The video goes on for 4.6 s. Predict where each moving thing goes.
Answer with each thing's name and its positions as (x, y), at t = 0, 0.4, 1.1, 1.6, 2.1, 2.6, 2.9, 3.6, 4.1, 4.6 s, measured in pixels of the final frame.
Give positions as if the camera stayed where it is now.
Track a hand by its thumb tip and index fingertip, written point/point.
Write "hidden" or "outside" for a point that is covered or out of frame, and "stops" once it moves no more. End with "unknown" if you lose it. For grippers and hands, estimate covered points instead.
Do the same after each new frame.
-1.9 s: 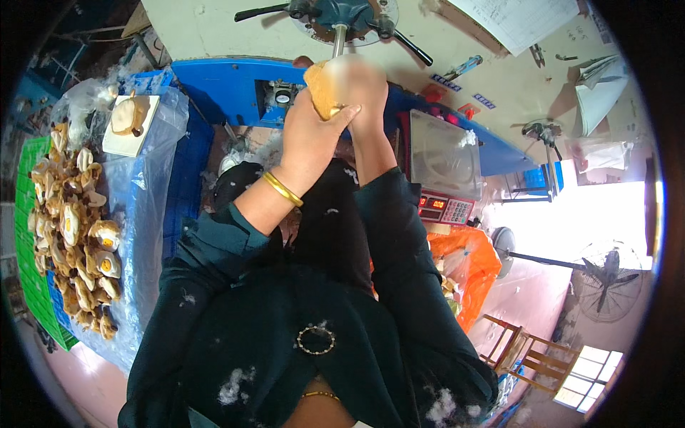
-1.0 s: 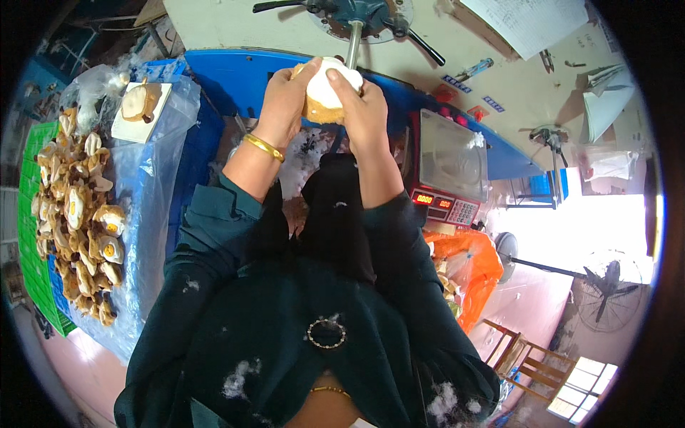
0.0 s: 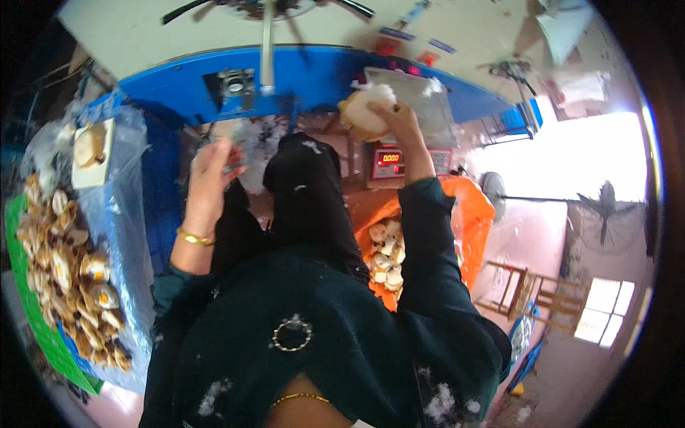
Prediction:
tan and white plush toast toy: (366, 113) (415, 121) (413, 116) (311, 156) (325, 164) hidden hidden hidden hidden hidden
tan and white plush toast toy: (94, 266) (94, 266) (94, 266) (94, 266) (94, 266) (97, 267) (103, 231) (250, 167) (243, 182) (259, 200)
tuft of white stuffing: hidden hidden hidden (277, 130) (220, 142) hidden hidden hidden hidden hidden
left hand: (223, 142)/(234, 144) (239, 156)/(246, 159) (269, 173)/(272, 173) (296, 160)/(282, 138) (224, 149)/(228, 150) (98, 259)/(84, 268) (105, 227)/(96, 236) (245, 187)/(234, 180) (235, 174)/(238, 169) (253, 187)/(250, 175)
right hand: (370, 106)/(376, 107) (425, 138)/(441, 145) (404, 122)/(426, 113) (335, 159)/(315, 129) (331, 172)/(329, 140) (414, 202)/(420, 184) (335, 162)/(333, 147) (262, 165)/(261, 143) (259, 181)/(250, 178) (267, 176)/(267, 163)

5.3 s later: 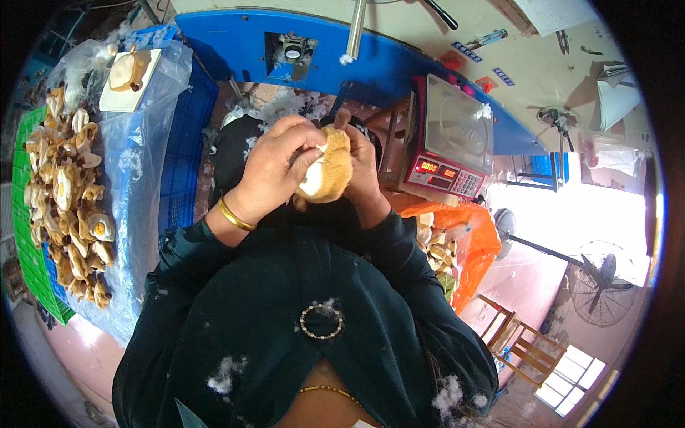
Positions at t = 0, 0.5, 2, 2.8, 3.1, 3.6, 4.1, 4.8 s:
tan and white plush toast toy: (326, 166) (327, 156) (352, 62) (332, 59) (326, 72) (443, 132) (446, 133) (342, 150)
left hand: (315, 157)/(322, 142) (324, 127)/(328, 121) (370, 79)/(345, 56) (337, 53)/(328, 38) (327, 69)/(319, 52) (292, 117)/(299, 113) (292, 134)/(298, 135) (338, 123)/(342, 123)
right hand: (321, 145)/(323, 134) (344, 135)/(342, 122) (374, 49)/(371, 50) (346, 45)/(345, 51) (327, 67)/(329, 60) (445, 130)/(449, 139) (468, 162)/(471, 177) (342, 160)/(352, 127)

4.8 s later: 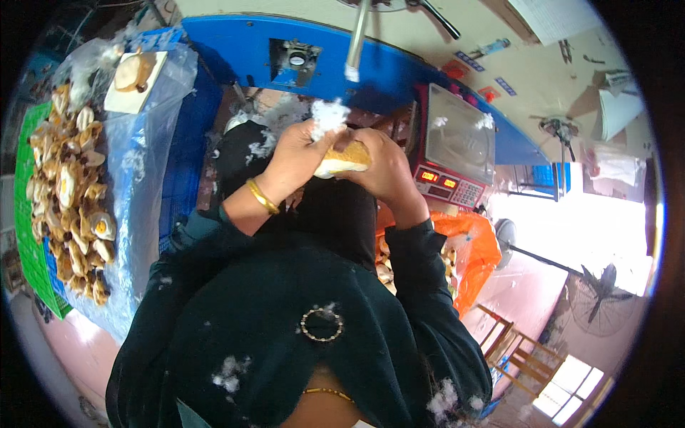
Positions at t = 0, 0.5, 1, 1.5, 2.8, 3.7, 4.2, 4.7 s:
tan and white plush toast toy: hidden hidden (98, 158) (261, 134) (341, 58) (350, 74) (326, 60) (324, 67)
left hand: (338, 133)/(342, 133) (130, 170)/(116, 162) (90, 167)/(87, 169) (238, 124)/(245, 118) (332, 36)/(334, 33) (371, 91)/(351, 72) (328, 40)/(326, 47) (328, 52)/(319, 54)
right hand: (341, 170)/(352, 136) (455, 239)/(460, 232) (401, 173)/(402, 162) (278, 126)/(286, 119) (367, 45)/(362, 51) (372, 55)/(372, 58) (333, 51)/(345, 60) (338, 53)/(335, 54)

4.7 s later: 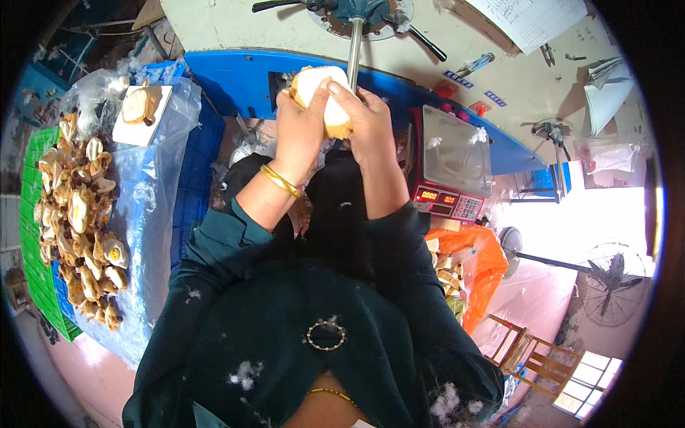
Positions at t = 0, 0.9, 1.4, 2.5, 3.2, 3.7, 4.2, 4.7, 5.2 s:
tan and white plush toast toy: (323, 100) (334, 142) (352, 123) (354, 99) (348, 170) (447, 159) (449, 160) (448, 265) hidden
left hand: (326, 85)/(318, 87) (334, 140)/(335, 135) (356, 112)/(359, 114) (362, 98)/(341, 98) (345, 139)/(338, 135) (274, 139)/(248, 108) (249, 150)/(246, 141) (277, 164)/(278, 159) (215, 189)/(211, 184)
right hand: (335, 87)/(332, 87) (341, 131)/(338, 120) (360, 95)/(354, 104) (357, 72)/(346, 71) (338, 164)/(346, 119) (466, 151)/(470, 166) (468, 148)/(478, 167) (454, 253)/(461, 239) (434, 113)/(436, 106)

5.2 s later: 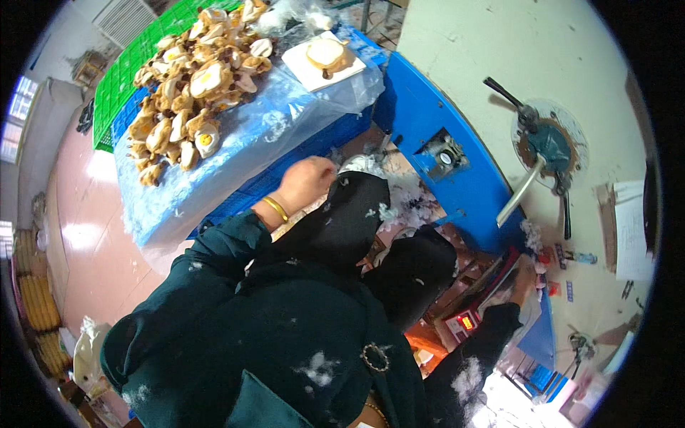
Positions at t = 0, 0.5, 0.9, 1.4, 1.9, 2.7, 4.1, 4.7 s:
tan and white plush toast toy: (209, 79) (198, 85) (357, 140) (420, 213) (465, 223) (495, 204) (482, 197) (486, 261)
left hand: (332, 178)/(332, 171) (205, 84)/(197, 79) (337, 126)/(351, 126) (393, 196)/(407, 197) (463, 201)/(466, 193) (495, 220)/(483, 206) (490, 170)/(484, 171) (431, 190)/(431, 199)
right hand: (520, 258)/(525, 252) (453, 246)/(456, 234) (412, 198)/(416, 192) (425, 219)/(426, 210) (491, 222)/(488, 220) (514, 190)/(514, 190) (488, 186)/(488, 182) (496, 262)/(494, 257)

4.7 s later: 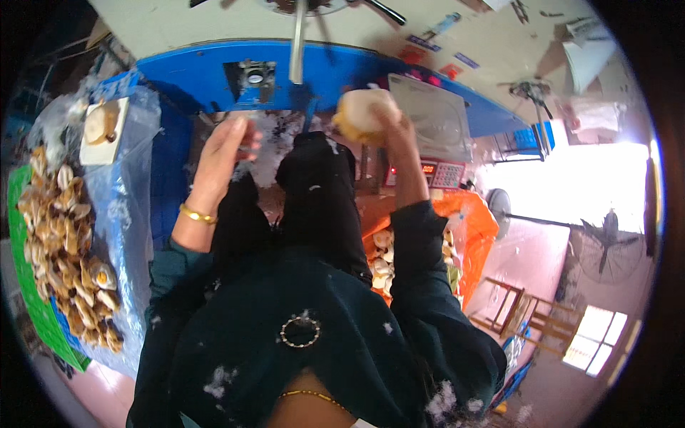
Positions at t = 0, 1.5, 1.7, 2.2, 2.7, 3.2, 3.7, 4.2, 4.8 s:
tan and white plush toast toy: (102, 276) (102, 276) (99, 266) (102, 256) (107, 201) (245, 176) (263, 178) (273, 185) (289, 68)
left hand: (240, 121)/(255, 125) (95, 264)/(84, 272) (86, 256)/(83, 258) (98, 256)/(95, 256) (102, 209)/(99, 200) (204, 165)/(225, 154) (257, 164)/(248, 157) (263, 175)/(256, 166) (279, 62)/(276, 72)
right hand: (374, 108)/(371, 105) (452, 206)/(459, 199) (445, 197)/(450, 193) (339, 157)/(336, 145) (267, 174)/(261, 159) (247, 158)/(248, 144) (273, 157)/(274, 146) (284, 169)/(283, 157) (313, 54)/(319, 54)

